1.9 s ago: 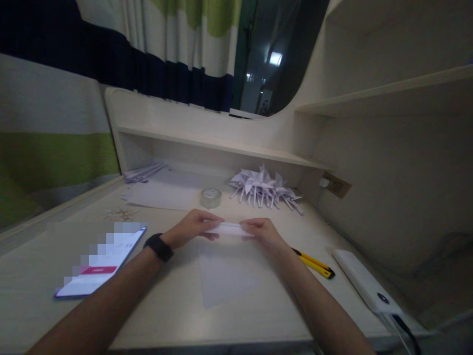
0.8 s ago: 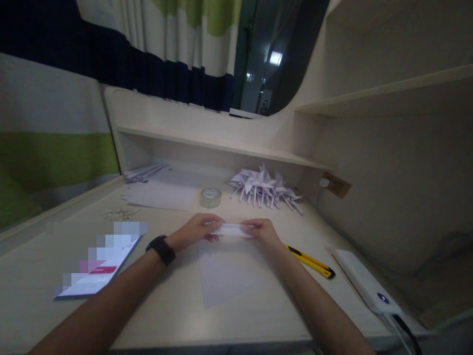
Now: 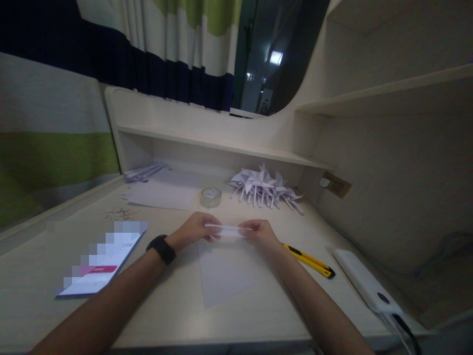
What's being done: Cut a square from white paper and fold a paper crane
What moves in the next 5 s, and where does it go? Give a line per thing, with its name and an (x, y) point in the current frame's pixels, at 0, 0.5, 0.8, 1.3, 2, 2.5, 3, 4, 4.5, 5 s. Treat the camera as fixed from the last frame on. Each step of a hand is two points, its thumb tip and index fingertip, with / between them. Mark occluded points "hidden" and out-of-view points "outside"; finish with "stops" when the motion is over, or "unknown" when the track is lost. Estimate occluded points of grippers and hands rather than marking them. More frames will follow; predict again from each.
right hand: (239, 231)/(239, 229) (240, 228)/(240, 229) (242, 227)/(242, 229) (242, 221)/(241, 225) (241, 228)/(240, 225) (238, 231)/(237, 228) (238, 230)/(237, 232) (238, 231)/(237, 235) (241, 231)/(239, 237) (243, 228)/(241, 234)

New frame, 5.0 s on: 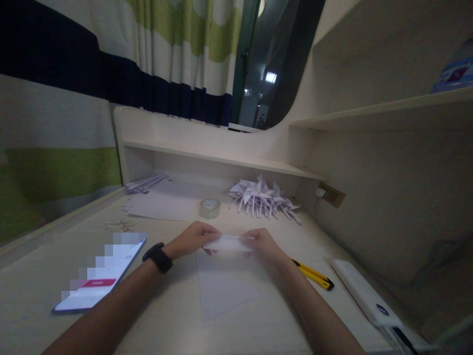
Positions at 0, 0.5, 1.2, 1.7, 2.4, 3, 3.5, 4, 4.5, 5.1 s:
white paper strip: (230, 244) (231, 243) (230, 223) (219, 226) (228, 245) (236, 236) (230, 239) (230, 238) (232, 246) (226, 246)
left hand: (223, 236)/(222, 243) (223, 240)/(224, 241) (220, 223)/(227, 224) (224, 220)/(226, 226) (234, 243)/(232, 255) (233, 242)/(234, 249) (226, 242)/(226, 249) (227, 243)/(227, 252) (236, 248)/(233, 256) (224, 247)/(224, 249)
right hand: (241, 239)/(239, 245) (242, 237)/(240, 249) (241, 227)/(240, 224) (229, 235)/(227, 230) (239, 231)/(243, 240) (243, 228)/(248, 227) (241, 237)/(238, 236) (241, 234)/(240, 234) (235, 234)/(235, 235) (231, 251)/(227, 253)

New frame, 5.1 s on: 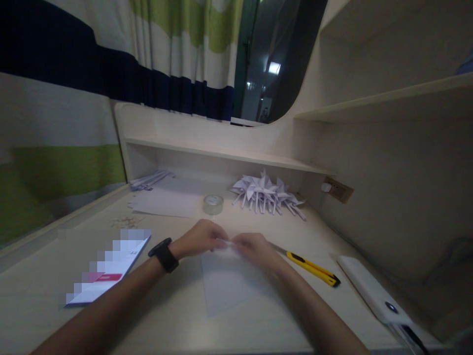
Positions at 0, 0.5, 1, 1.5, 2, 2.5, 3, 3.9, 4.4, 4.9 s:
left hand: (227, 244)/(228, 246) (221, 241)/(222, 242) (220, 238)/(220, 245) (222, 242)/(222, 245) (221, 244)/(223, 243) (225, 245)/(226, 248) (223, 244)/(227, 246) (221, 241)/(225, 240) (221, 243)/(222, 240) (221, 238)/(221, 246)
right hand: (235, 248)/(230, 249) (241, 245)/(240, 243) (240, 244)/(239, 245) (241, 243)/(240, 246) (238, 245)/(238, 243) (239, 245)/(238, 247) (241, 244)/(240, 245) (245, 243)/(243, 240) stops

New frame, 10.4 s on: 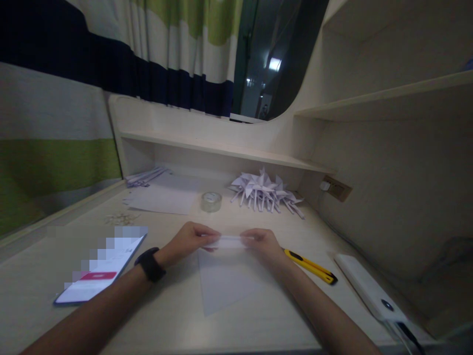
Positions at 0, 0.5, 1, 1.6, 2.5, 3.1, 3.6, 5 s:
left hand: (221, 239)/(222, 239) (218, 240)/(220, 239) (218, 237)/(222, 235) (219, 239)/(220, 238) (220, 240)/(221, 238) (221, 242)/(222, 241) (221, 244)/(220, 246) (225, 249)/(224, 254)
right hand: (241, 240)/(241, 237) (241, 239)/(239, 236) (243, 240)/(240, 235) (241, 242)/(240, 238) (241, 240)/(239, 237) (241, 243)/(240, 238) (240, 242)/(238, 239) (233, 243)/(230, 242)

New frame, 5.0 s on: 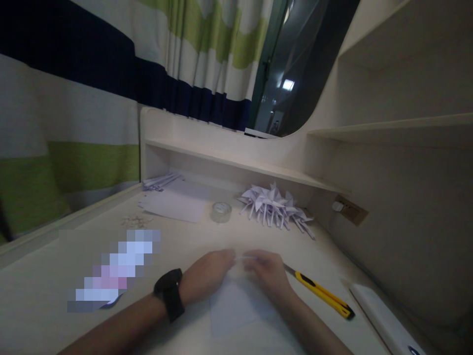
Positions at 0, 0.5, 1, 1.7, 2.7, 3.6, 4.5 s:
white paper strip: (239, 259) (209, 205) (205, 210) (203, 207) (199, 204) stops
yellow utility knife: (322, 293) (304, 277) (303, 281) (236, 225) (225, 224) (222, 224) (232, 212)
left hand: (236, 265)/(233, 269) (216, 216)/(207, 220) (203, 213)/(201, 218) (202, 213)/(198, 216) (200, 217)/(199, 219) (199, 216)/(198, 218) (190, 213)/(189, 214)
right hand: (245, 259)/(241, 258) (300, 278)/(296, 264) (305, 287)/(304, 280) (239, 234)/(235, 224) (226, 230)/(225, 227) (223, 230)/(223, 229) (225, 210)/(226, 212)

